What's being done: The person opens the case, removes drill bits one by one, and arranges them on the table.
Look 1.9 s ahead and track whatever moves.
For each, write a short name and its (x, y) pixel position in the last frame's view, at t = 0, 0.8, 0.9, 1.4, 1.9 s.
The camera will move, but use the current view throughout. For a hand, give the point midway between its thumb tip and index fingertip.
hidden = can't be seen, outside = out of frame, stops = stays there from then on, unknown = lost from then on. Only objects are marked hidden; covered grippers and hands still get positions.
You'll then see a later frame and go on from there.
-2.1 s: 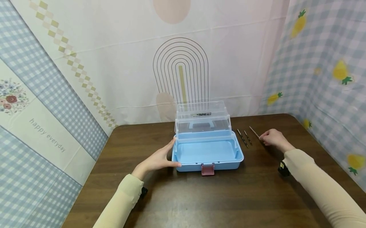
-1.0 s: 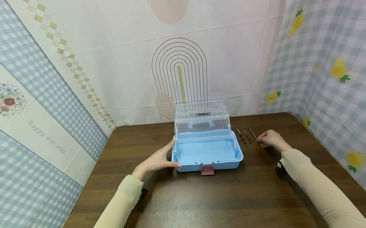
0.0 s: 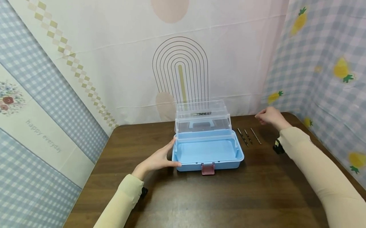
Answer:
right hand: (257, 117) (241, 98) (238, 97) (220, 95) (212, 101)

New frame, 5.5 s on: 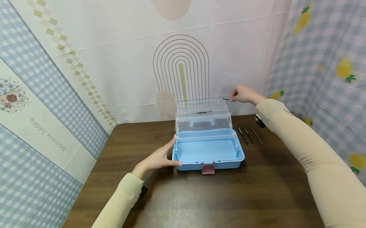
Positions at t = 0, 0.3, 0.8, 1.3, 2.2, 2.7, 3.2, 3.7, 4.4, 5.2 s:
dark twist drill bit: (225, 99) (237, 96) (256, 97) (268, 100) (266, 115) (265, 123) (265, 131) (264, 135) stops
right hand: (233, 100) (245, 99) (265, 99) (277, 103) unknown

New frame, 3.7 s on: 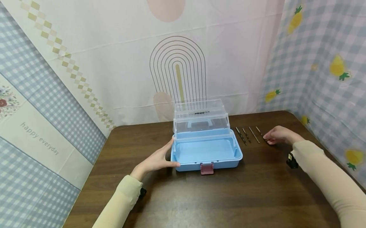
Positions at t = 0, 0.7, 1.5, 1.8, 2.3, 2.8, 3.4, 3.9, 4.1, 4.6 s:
right hand: (266, 139) (264, 140) (263, 141) (264, 140) (266, 132) (258, 115) (230, 103) (213, 105) (209, 106) (204, 110)

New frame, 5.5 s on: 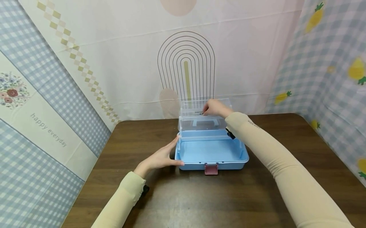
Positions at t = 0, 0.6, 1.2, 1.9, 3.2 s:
short metal drill bit: (200, 113) (200, 113) (200, 112) (208, 107) (268, 97)
right hand: (205, 114) (206, 115) (205, 114) (213, 108) (276, 98)

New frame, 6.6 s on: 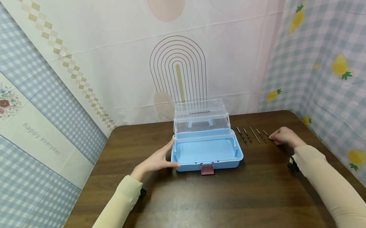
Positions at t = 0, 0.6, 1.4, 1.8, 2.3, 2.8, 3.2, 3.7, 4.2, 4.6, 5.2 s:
right hand: (273, 138) (270, 137) (269, 137) (271, 133) (266, 122) (250, 111) (233, 106) (219, 105) (212, 110) stops

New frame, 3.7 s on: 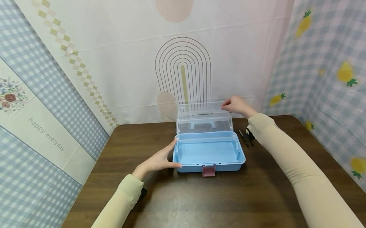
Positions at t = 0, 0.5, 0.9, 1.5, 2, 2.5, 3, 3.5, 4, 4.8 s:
right hand: (223, 107) (216, 112) (215, 115) (214, 114) (215, 114) (214, 115) (210, 117) (207, 117) (205, 117) (208, 114)

